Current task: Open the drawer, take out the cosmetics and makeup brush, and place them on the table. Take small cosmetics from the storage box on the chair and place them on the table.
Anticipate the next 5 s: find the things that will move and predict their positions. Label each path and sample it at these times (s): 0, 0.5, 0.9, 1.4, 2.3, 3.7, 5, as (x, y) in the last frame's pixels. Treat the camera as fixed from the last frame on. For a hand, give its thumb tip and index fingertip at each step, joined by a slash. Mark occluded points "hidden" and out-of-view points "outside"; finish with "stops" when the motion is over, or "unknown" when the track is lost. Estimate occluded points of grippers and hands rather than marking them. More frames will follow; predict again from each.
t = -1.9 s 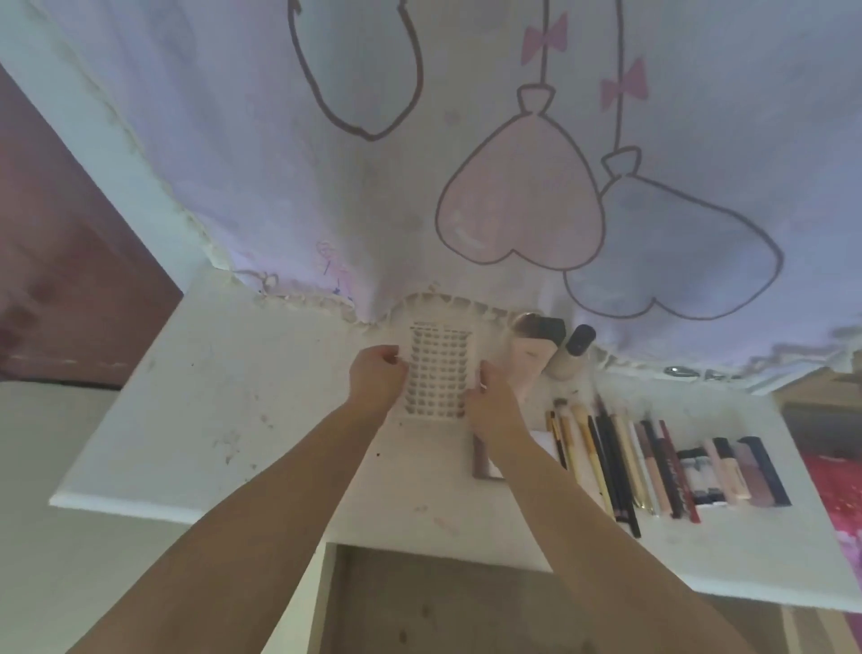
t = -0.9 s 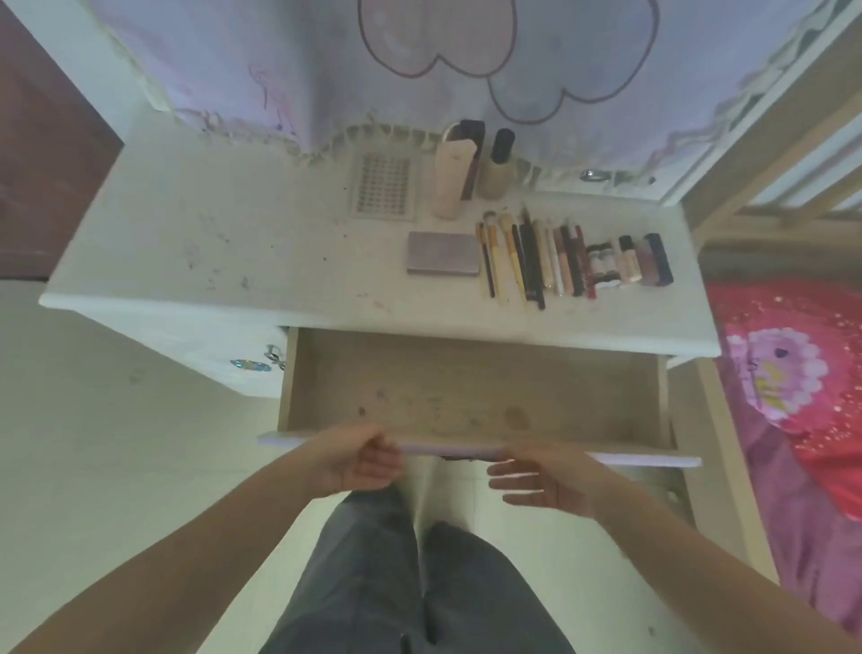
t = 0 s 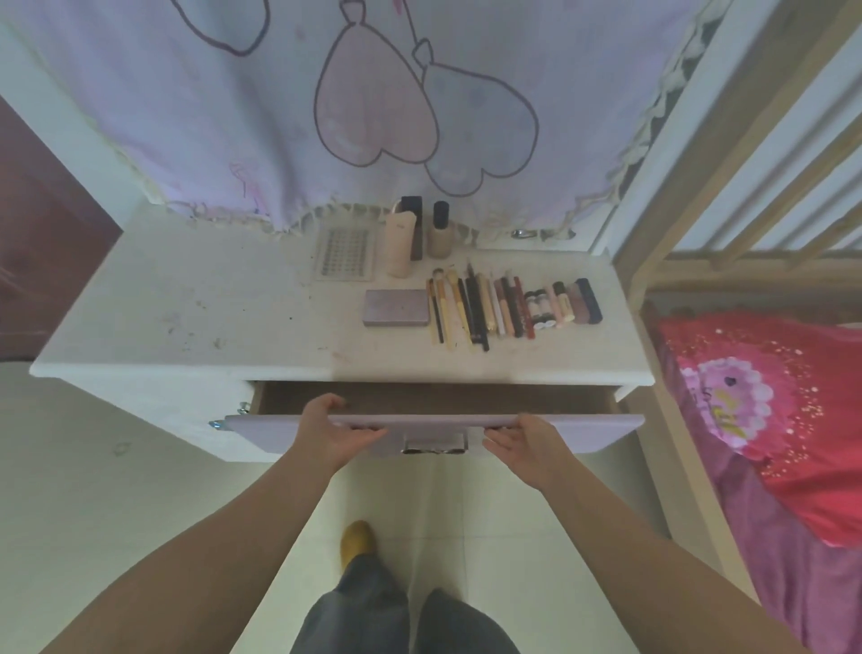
lilac vanity drawer: (435, 426) (424, 383) (406, 418) stops
left hand: (352, 403)/(350, 410) (359, 364)/(359, 376) (390, 328)/(392, 335) (452, 417)/(456, 389) outside unknown
right hand: (509, 426)/(497, 421) (494, 399)/(487, 396) (495, 317)/(495, 319) (484, 431)/(514, 416) outside unknown

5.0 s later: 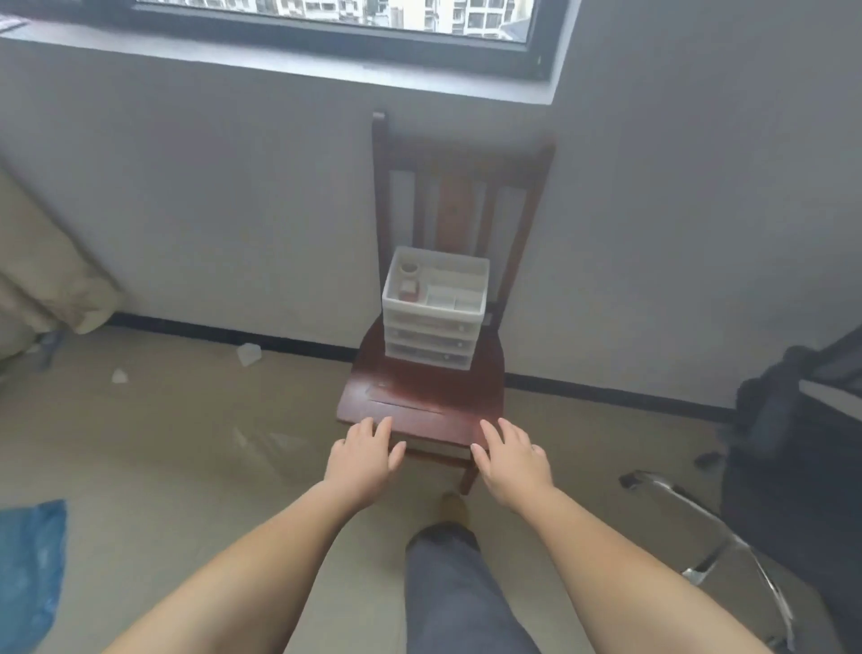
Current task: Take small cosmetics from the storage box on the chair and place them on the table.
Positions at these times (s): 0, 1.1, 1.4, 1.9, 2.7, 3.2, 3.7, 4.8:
small round white jar: (409, 268) (407, 241) (410, 241) (387, 247) outside hidden hidden hidden
pink square blush compact: (408, 289) hidden hidden (354, 277) outside hidden hidden hidden
left hand: (401, 439)/(387, 416) (414, 302)/(404, 292) (405, 288)/(404, 267) (350, 309)/(329, 285) outside unknown
right hand: (476, 441)/(484, 416) (408, 269)/(410, 275) (414, 268)/(408, 262) (390, 268)/(384, 257) outside unknown

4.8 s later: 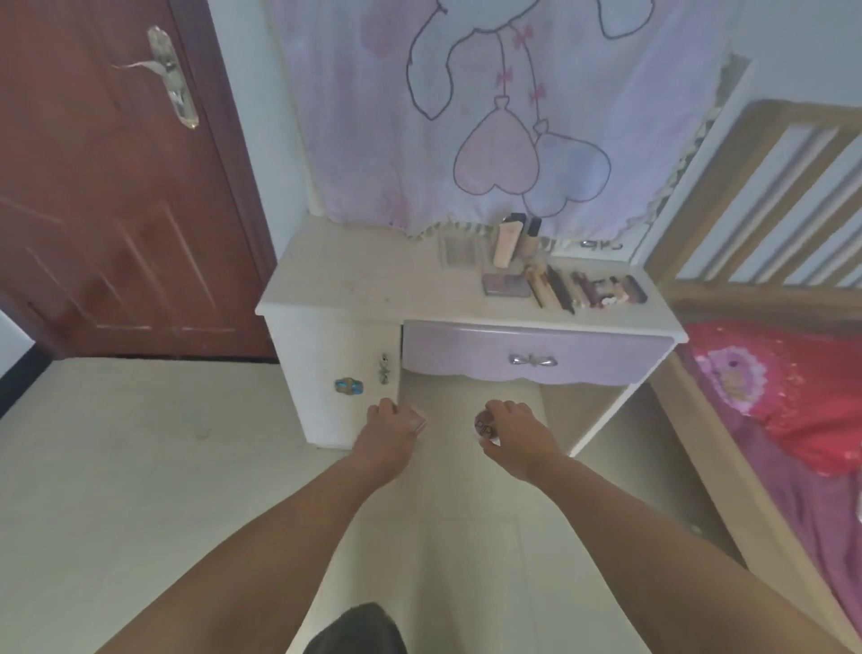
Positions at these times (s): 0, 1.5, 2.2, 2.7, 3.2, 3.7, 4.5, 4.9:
small round white jar: (485, 425) (424, 240) (424, 240) (424, 240) hidden hidden hidden hidden
pink square blush compact: (416, 421) (405, 243) (402, 244) (402, 244) hidden hidden hidden hidden
left hand: (410, 423)/(416, 411) (402, 243)/(389, 234) (393, 225)/(387, 218) (502, 281)/(511, 282) outside outside unknown
right hand: (483, 433)/(487, 411) (411, 261)/(408, 261) (411, 266)/(409, 267) (509, 297)/(529, 303) outside unknown

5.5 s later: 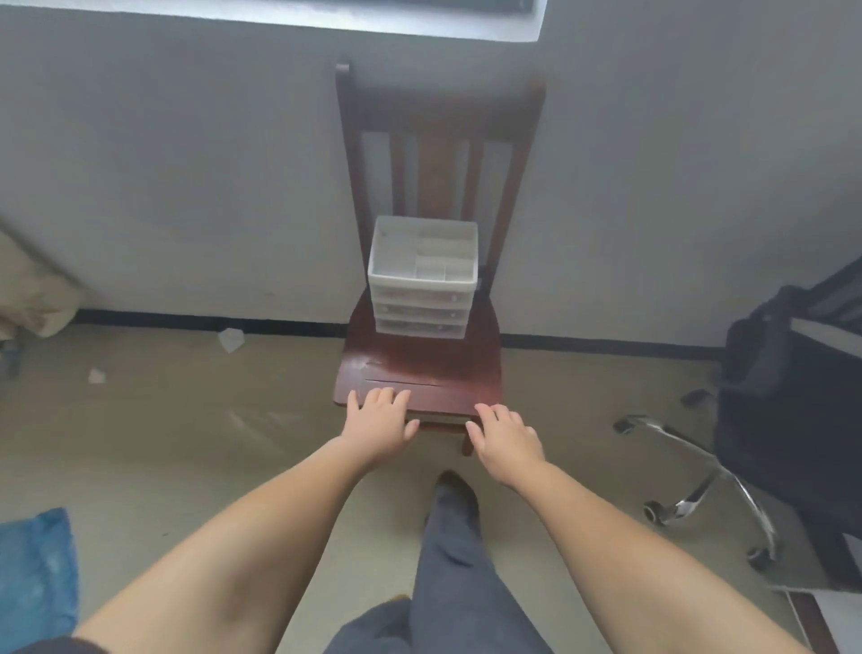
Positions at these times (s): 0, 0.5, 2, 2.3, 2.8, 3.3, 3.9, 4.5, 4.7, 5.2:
small clear case with pink contents: hidden hidden (411, 320) (397, 343) (403, 321) (359, 319) outside hidden hidden hidden
pink makeup sponge: hidden hidden (428, 318) (429, 333) (437, 314) (393, 304) (264, 619) hidden hidden hidden
clear plastic organizer drawer: (422, 297) (423, 296) (420, 324) (417, 306) (424, 294) stops
left hand: (414, 416)/(407, 389) (380, 303)/(391, 277) (399, 319)/(413, 298) (396, 343)/(398, 339) (399, 327)/(400, 297) (361, 327)/(348, 318) outside unknown
right hand: (470, 420)/(477, 407) (424, 311)/(426, 309) (425, 321)/(438, 308) (424, 328)/(426, 342) (433, 317)/(444, 300) (397, 314)/(387, 284) (293, 624)/(211, 619) unknown

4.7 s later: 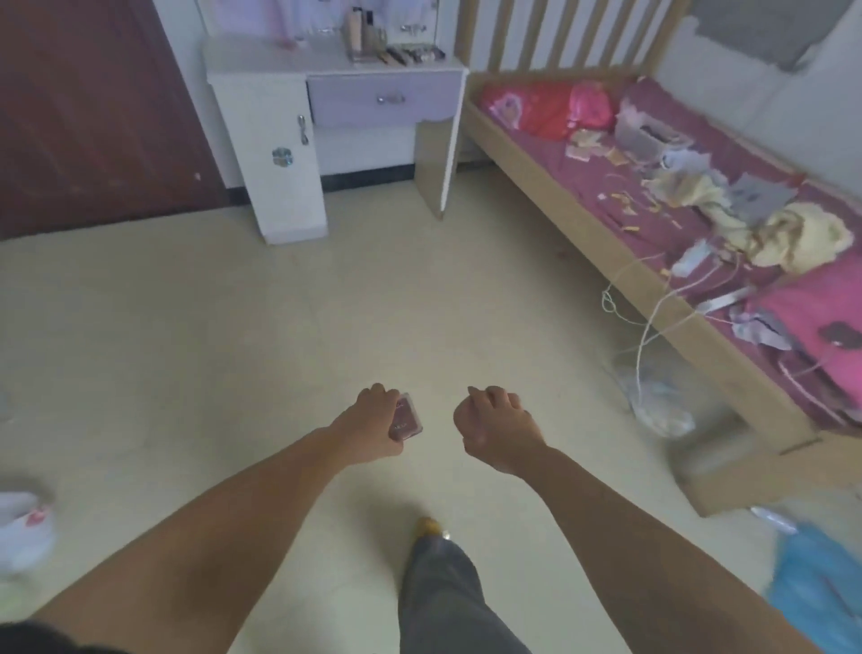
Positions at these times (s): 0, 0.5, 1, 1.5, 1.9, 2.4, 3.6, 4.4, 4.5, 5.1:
small clear case with pink contents: (404, 419) (335, 230) (302, 124) (304, 65) (315, 57) (318, 62) hidden hidden hidden hidden
pink makeup sponge: (466, 417) (379, 224) (341, 122) (331, 62) (331, 58) (331, 55) hidden hidden hidden hidden
left hand: (395, 436)/(395, 402) (335, 238)/(327, 219) (302, 128)/(297, 119) (307, 67)/(301, 61) (314, 57)/(312, 53) (316, 63)/(318, 55) (376, 212)/(402, 222) (496, 440)/(528, 476) (521, 507)/(560, 549) outside
right hand: (471, 435)/(473, 389) (385, 233)/(380, 207) (344, 127)/(343, 110) (332, 65)/(332, 53) (328, 56)/(335, 56) (328, 54)/(339, 47) (358, 225)/(370, 249) (446, 466)/(447, 512) (462, 544)/(464, 601) outside

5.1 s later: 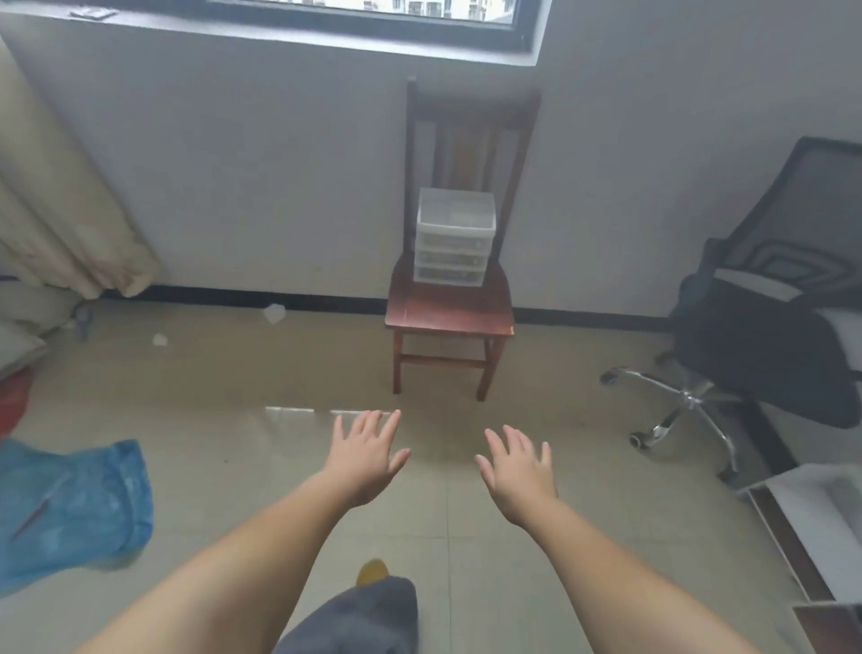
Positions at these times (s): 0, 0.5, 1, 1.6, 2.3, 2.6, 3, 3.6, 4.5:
clear plastic organizer drawer: (448, 275) (448, 275) (455, 270) (458, 283) (451, 268) (451, 268) (451, 268) (453, 254) hidden
white clear eyeshadow palette: hidden hidden hidden (446, 235) (446, 274) (444, 274) (437, 293) (439, 269) (357, 340)
brown clear eyeshadow palette: hidden hidden hidden (465, 271) (458, 281) (460, 274) (468, 293) (467, 269) (363, 307)
left hand: (406, 441)/(395, 404) (438, 266)/(430, 250) (432, 241)/(440, 220) (429, 241)/(439, 219) (439, 279)/(444, 262) (439, 277)/(443, 261) (439, 287)/(430, 289) (439, 271)/(434, 256) (375, 342)/(332, 348)
right hand: (482, 451)/(491, 425) (478, 285)/(483, 279) (459, 261)/(455, 262) (451, 289)/(450, 285) (463, 284)/(458, 272) (461, 274)/(461, 264) (464, 287)/(467, 291) (464, 267)/(467, 258) (379, 307)/(348, 301)

